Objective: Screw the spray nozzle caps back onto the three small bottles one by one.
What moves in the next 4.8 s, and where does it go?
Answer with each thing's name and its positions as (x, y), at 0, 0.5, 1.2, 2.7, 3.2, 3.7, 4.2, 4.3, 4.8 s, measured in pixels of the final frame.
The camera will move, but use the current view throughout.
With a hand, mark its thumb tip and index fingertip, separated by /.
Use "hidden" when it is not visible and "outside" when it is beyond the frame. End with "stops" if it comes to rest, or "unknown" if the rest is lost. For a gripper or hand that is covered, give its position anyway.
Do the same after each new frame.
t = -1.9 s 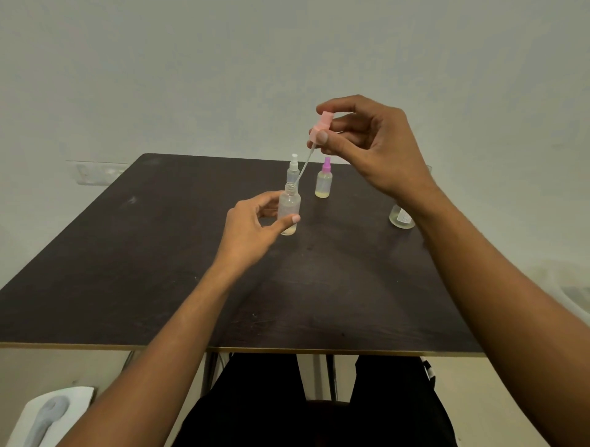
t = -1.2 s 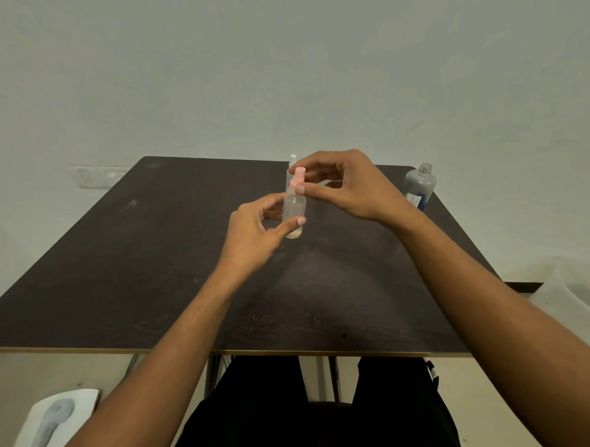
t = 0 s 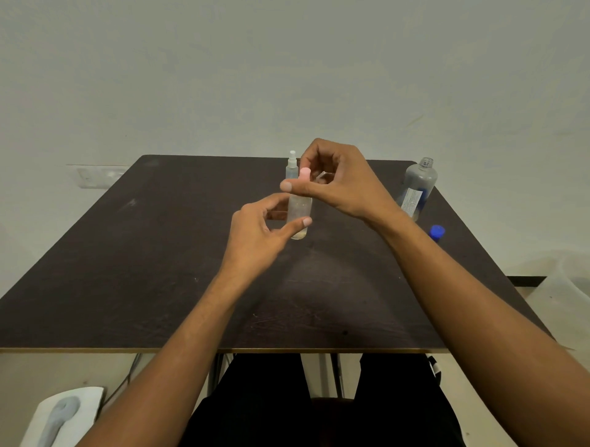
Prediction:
light pink spray nozzle cap: (304, 178) (298, 179) (297, 177) (265, 157) stops
small clear spray bottle: (299, 217) (296, 215) (294, 211) (264, 182) stops
left hand: (310, 218)/(299, 194) (308, 216)/(297, 194) (305, 213)/(296, 191) (272, 187)/(264, 168) (269, 178)/(262, 164) (266, 180)/(261, 167) (266, 181)/(260, 167) (267, 182)/(259, 164) (268, 166)/(253, 144)
right hand: (286, 183)/(300, 177) (295, 179)/(293, 171) (302, 175)/(291, 161) (265, 159)/(262, 147) (264, 153)/(261, 146) (265, 156)/(261, 151) (263, 156)/(260, 149) (261, 158)/(261, 145) (289, 149)/(292, 132)

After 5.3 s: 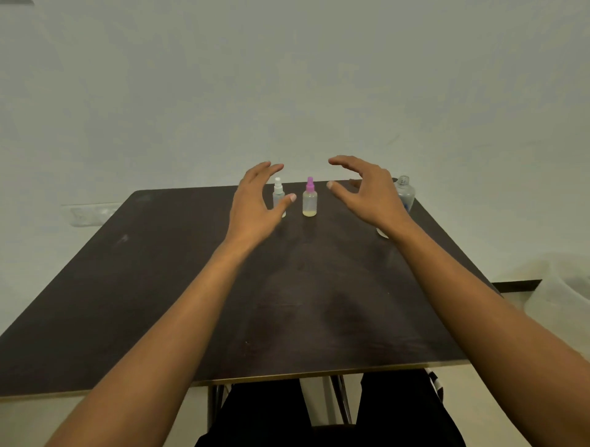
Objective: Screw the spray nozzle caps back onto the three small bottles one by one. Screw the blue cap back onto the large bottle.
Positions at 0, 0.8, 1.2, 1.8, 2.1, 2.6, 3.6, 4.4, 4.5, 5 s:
large clear labeled bottle: (402, 197) (402, 197) (402, 197) (402, 197) (402, 197) (397, 207) (375, 205) (339, 213) (338, 214) (335, 220)
blue bottle cap: (421, 244) (421, 244) (421, 244) (421, 244) (421, 244) (421, 244) (416, 203) (354, 172) (349, 174) (343, 181)
left hand: (296, 196)/(282, 165) (346, 228)/(328, 180) (348, 230)/(331, 183) (355, 224)/(336, 188) (374, 215)/(354, 186) (406, 216)/(383, 192) (389, 216)/(365, 196) (354, 224)/(325, 194) (352, 226)/(324, 196) (350, 230)/(319, 199)
right hand: (331, 183)/(333, 160) (366, 219)/(378, 182) (368, 221)/(380, 184) (378, 212)/(390, 178) (403, 207)/(415, 177) (416, 233)/(431, 210) (407, 208)/(414, 194) (356, 181)/(343, 164) (354, 182)/(337, 167) (339, 191)/(332, 184)

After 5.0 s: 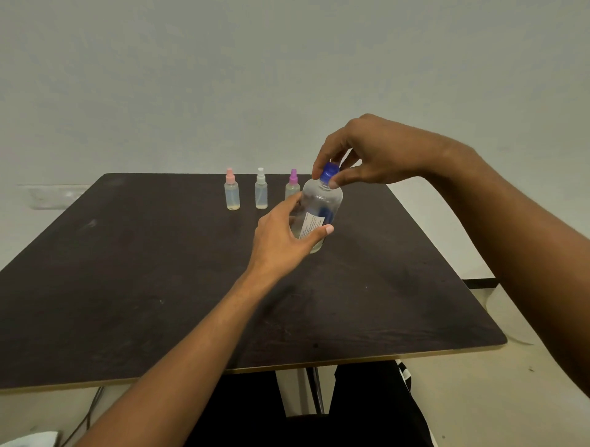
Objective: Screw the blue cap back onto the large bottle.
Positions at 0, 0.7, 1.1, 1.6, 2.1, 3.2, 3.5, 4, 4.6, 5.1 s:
large clear labeled bottle: (318, 213) (319, 214) (322, 215) (323, 218) (325, 219) (324, 212) (335, 202) (359, 180) stops
blue bottle cap: (329, 173) (328, 168) (332, 175) (333, 177) (333, 170) (328, 168) (340, 162) (366, 144) (371, 153) (366, 156)
left hand: (333, 224)/(304, 191) (336, 222)/(306, 189) (337, 225)/(307, 192) (338, 226)/(308, 195) (340, 227)/(310, 196) (333, 225)/(313, 193) (343, 217)/(324, 185) (368, 189)/(352, 168) (373, 191)/(357, 173) (370, 191)/(353, 174)
right hand: (325, 183)/(318, 176) (323, 181)/(313, 170) (312, 167)/(313, 155) (315, 174)/(325, 169) (327, 177)/(329, 170) (323, 211)/(332, 173) (333, 200)/(343, 165) (360, 176)/(369, 149) (365, 181)/(374, 158) (362, 183)/(370, 161)

